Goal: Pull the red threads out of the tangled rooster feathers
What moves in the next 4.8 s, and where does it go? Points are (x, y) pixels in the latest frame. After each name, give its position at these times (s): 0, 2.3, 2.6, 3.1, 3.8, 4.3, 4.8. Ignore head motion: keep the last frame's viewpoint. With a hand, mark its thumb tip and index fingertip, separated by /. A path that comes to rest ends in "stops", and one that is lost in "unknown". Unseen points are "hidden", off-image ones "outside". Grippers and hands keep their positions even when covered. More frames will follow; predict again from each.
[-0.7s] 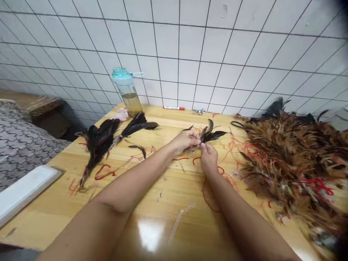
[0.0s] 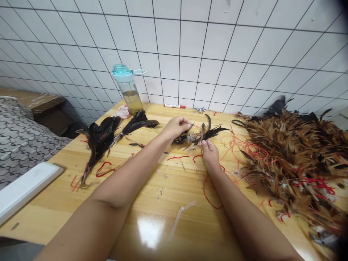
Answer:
long curved black feather: (188, 130) (187, 130) (183, 130) (178, 139) (184, 122) (191, 153) (198, 136)
left hand: (191, 128)/(190, 127) (185, 135)/(182, 138) (183, 131)/(178, 135) (180, 133)/(183, 133) (195, 132)/(191, 132) (186, 133)/(189, 133) (187, 129)/(189, 131)

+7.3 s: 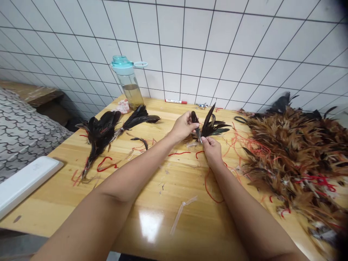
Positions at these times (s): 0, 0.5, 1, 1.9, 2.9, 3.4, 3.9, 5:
bunch of black rooster feathers: (210, 127) (209, 128) (213, 127) (213, 127) (220, 128) (223, 127) (227, 126) (217, 124)
long curved black feather: (209, 116) (208, 115) (217, 116) (217, 117) hidden hidden hidden hidden
short dark feather: (195, 120) (199, 125) (202, 122) hidden hidden hidden hidden hidden
left hand: (199, 124)/(197, 119) (200, 126)/(202, 122) (202, 127)/(199, 122) (203, 135)/(202, 138) (196, 125)/(198, 118) (198, 137)/(198, 137) (203, 136)/(203, 137) (170, 135)/(169, 137)
right hand: (201, 137)/(202, 144) (198, 138)/(201, 145) (202, 135)/(204, 141) (204, 134)/(204, 142) (208, 132)/(209, 141) unknown

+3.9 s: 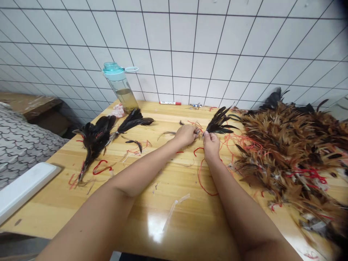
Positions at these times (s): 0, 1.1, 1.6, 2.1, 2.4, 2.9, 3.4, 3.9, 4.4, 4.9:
bunch of black rooster feathers: (217, 124) (208, 123) (207, 123) (197, 126) (194, 127) (199, 126) (199, 126) (192, 128) (189, 130) (194, 126)
small dark brown feather: hidden (169, 141) (166, 135) (188, 130) hidden hidden hidden hidden hidden hidden
left hand: (196, 136)/(196, 136) (163, 136)/(162, 138) (164, 138)/(164, 140) (192, 138)/(186, 139) (188, 139)/(183, 140) (173, 130)/(174, 130) (173, 140)/(172, 140) (186, 142)/(182, 142) (186, 143)/(182, 141) (177, 132)/(177, 132)
right hand: (206, 130)/(203, 137) (199, 132)/(200, 139) (198, 133)/(198, 139) (192, 137)/(193, 143) (187, 140)/(190, 146) (190, 137)/(192, 143) (190, 137)/(193, 143) (186, 140)/(188, 147) (185, 143)/(186, 149) (189, 138)/(190, 144)

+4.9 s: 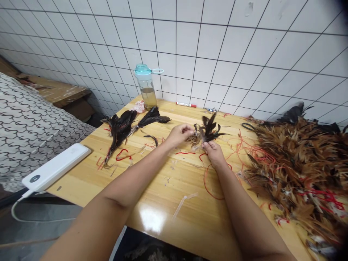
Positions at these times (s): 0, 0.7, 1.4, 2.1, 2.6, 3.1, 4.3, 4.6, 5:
bunch of black rooster feathers: (209, 130) (215, 130) (220, 129) (218, 129) (215, 130) (210, 131) (204, 132) (195, 122) (200, 125)
small thin grey-brown feather: hidden hidden (200, 135) (197, 128) (195, 121) (200, 130) hidden hidden hidden
left hand: (192, 134)/(192, 134) (195, 126)/(194, 128) (196, 137)/(195, 139) (190, 137)/(191, 134) (191, 132)/(189, 133) (203, 142)/(198, 141) (207, 146)/(202, 146) (202, 134)/(199, 135) (204, 138)/(201, 139)

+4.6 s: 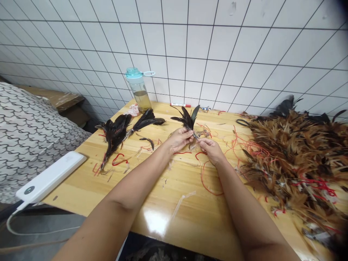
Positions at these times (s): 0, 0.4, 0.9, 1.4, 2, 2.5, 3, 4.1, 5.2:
bunch of black rooster feathers: (189, 121) (194, 124) (195, 125) (200, 131) (210, 126) (221, 126) (234, 125) (235, 136) (226, 138)
short red thread: (198, 154) (198, 154) (198, 154) (198, 154) (198, 154) (198, 154) (198, 154) (204, 145) (207, 145)
left hand: (196, 133)/(193, 134) (198, 137)/(196, 138) (199, 138)/(196, 139) (197, 142)/(195, 142) (180, 125)/(182, 122) (185, 139)/(191, 141) (189, 134)/(192, 134) (201, 142)/(205, 140) (206, 145)/(206, 147)
right hand: (199, 142)/(197, 142) (197, 142)/(197, 145) (196, 143)/(197, 146) (195, 143)/(195, 144) (204, 136)/(205, 142) (211, 133)/(212, 139) (223, 131)/(222, 138) (228, 148)/(227, 156) (223, 150)/(223, 157)

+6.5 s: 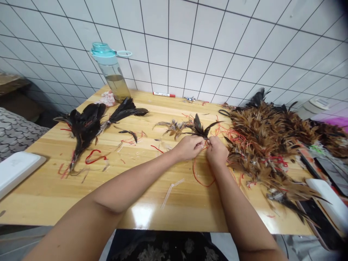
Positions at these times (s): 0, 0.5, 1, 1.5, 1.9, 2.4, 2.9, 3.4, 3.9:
bunch of black rooster feathers: (201, 129) (183, 146) (206, 126) (201, 128) stops
short red thread: (206, 144) (192, 145) (201, 142) (198, 145) (196, 142) (194, 143) (194, 145) (197, 145) (196, 138)
left hand: (202, 145)/(201, 149) (192, 139)/(192, 142) (198, 139)/(197, 142) (199, 140)/(197, 141) (200, 141)/(199, 140) (198, 142)/(201, 143) (194, 143)/(201, 144) (200, 143)/(200, 142) (196, 139)/(198, 136)
right hand: (210, 141)/(206, 144) (196, 148)/(194, 153) (200, 141)/(202, 144) (196, 144)/(198, 144) (196, 144)/(197, 147) (199, 146)/(199, 149) (198, 148)/(200, 150) (199, 146)/(199, 149) (196, 144)/(197, 147)

